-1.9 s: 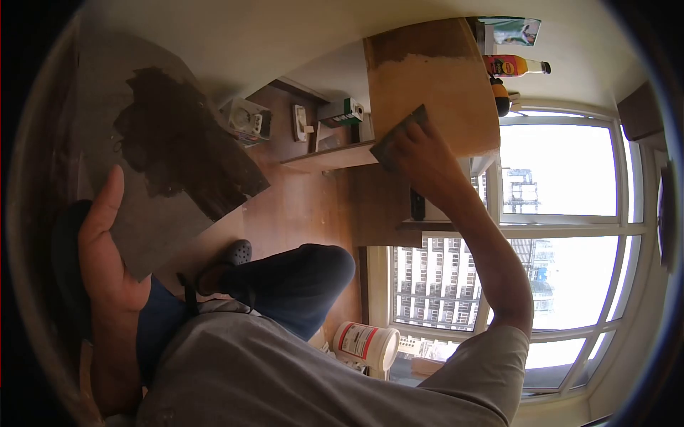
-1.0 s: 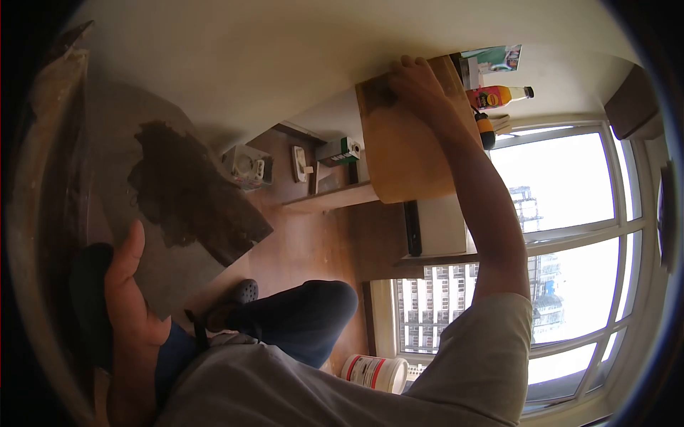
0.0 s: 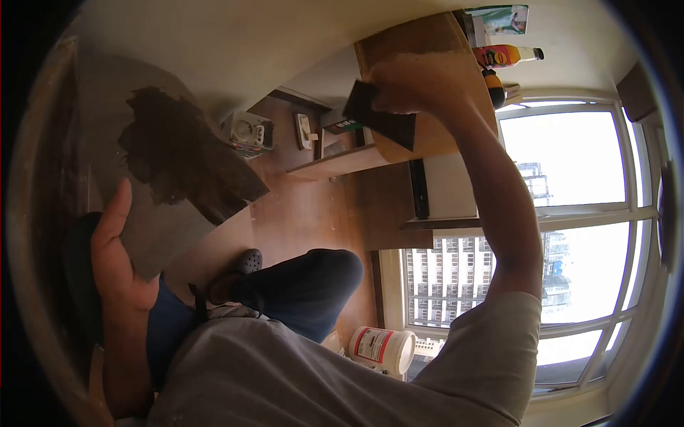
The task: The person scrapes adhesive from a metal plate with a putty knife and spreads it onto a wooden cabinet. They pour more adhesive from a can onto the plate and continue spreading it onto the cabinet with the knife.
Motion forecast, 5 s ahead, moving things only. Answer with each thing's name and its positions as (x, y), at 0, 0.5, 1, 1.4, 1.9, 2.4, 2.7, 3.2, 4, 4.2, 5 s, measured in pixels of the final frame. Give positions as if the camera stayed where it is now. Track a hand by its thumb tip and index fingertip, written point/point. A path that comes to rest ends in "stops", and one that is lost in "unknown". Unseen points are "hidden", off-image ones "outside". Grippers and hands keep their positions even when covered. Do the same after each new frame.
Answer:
gray metal plate with adhesive: (166, 158) (164, 154) (168, 151) (186, 137) (213, 123) (200, 133) (197, 139) (194, 147) (172, 141) (187, 152) (175, 159)
putty knife: (383, 115) (416, 48) (440, 59) (381, 142) (333, 123) (284, 155) (264, 152) (319, 135) (260, 217) (352, 123) (242, 178)
left hand: (121, 183)/(142, 168) (118, 181)/(138, 166) (123, 183)/(145, 167) (111, 186)/(153, 157) (116, 223)/(168, 168) (113, 203)/(167, 165) unknown
right hand: (380, 96)/(387, 86) (415, 30)/(418, 26) (437, 36)/(438, 32) (390, 147)/(383, 123) (355, 148)/(353, 129) (331, 172)/(321, 156) (307, 169)/(292, 151) (365, 160)/(356, 140) (303, 196)/(283, 192) (374, 140)/(368, 128) (287, 173)/(264, 166)

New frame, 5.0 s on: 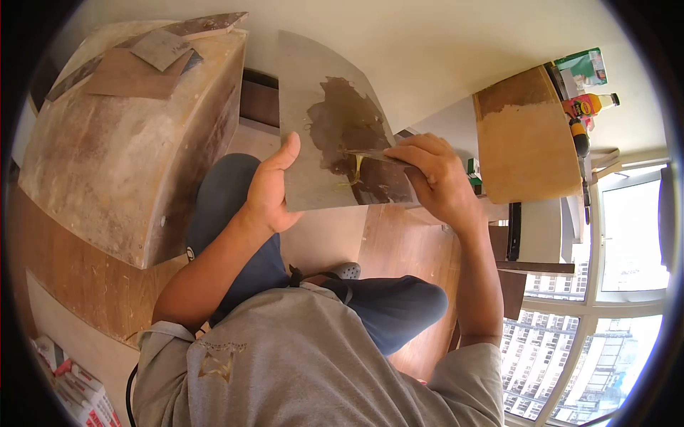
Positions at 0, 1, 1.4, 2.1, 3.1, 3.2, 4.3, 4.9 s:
gray metal plate with adhesive: (338, 130) (320, 134) (328, 127) stops
putty knife: (379, 156) (514, 96) (516, 68) (514, 76) (521, 98) (533, 85) (537, 72) (546, 99)
left hand: (295, 129)/(331, 130) (289, 134)/(314, 133) stops
right hand: (409, 162)/(396, 151) (541, 102)/(537, 94) (533, 63)/(530, 67) (524, 67)/(523, 71) (530, 81)/(529, 84) (538, 71)/(537, 74) (546, 62)/(545, 65) (561, 95)/(556, 94)

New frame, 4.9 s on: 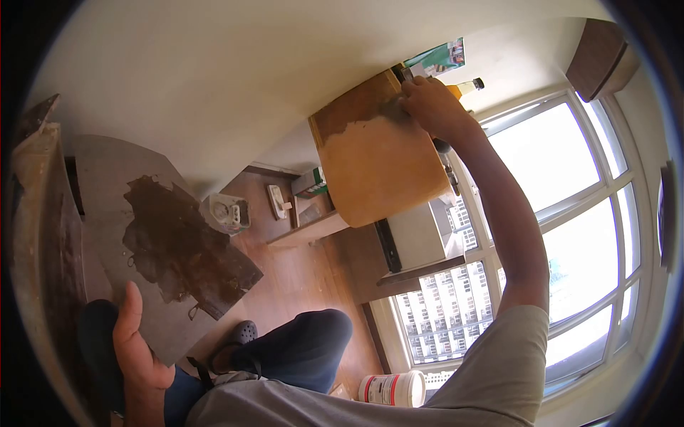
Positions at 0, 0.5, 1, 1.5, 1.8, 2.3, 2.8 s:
gray metal plate with adhesive: (161, 243) (161, 243) (162, 243) (164, 244) (172, 244) (184, 250) (170, 268)
putty knife: (398, 109) (379, 86) (396, 114) (393, 103) (421, 104) (399, 136) (342, 194)
left hand: (127, 283)/(149, 262) (127, 281)/(151, 263) (127, 281)/(150, 264) (133, 281)/(155, 263) (136, 280)/(162, 263) (145, 288)/(168, 268) (124, 300)/(144, 274)
right hand: (417, 100)/(409, 100) (390, 73)/(391, 77) (417, 103)/(401, 97) (414, 97)/(401, 90) (439, 102)/(429, 96) (419, 133)/(416, 129) (358, 212)/(352, 199)

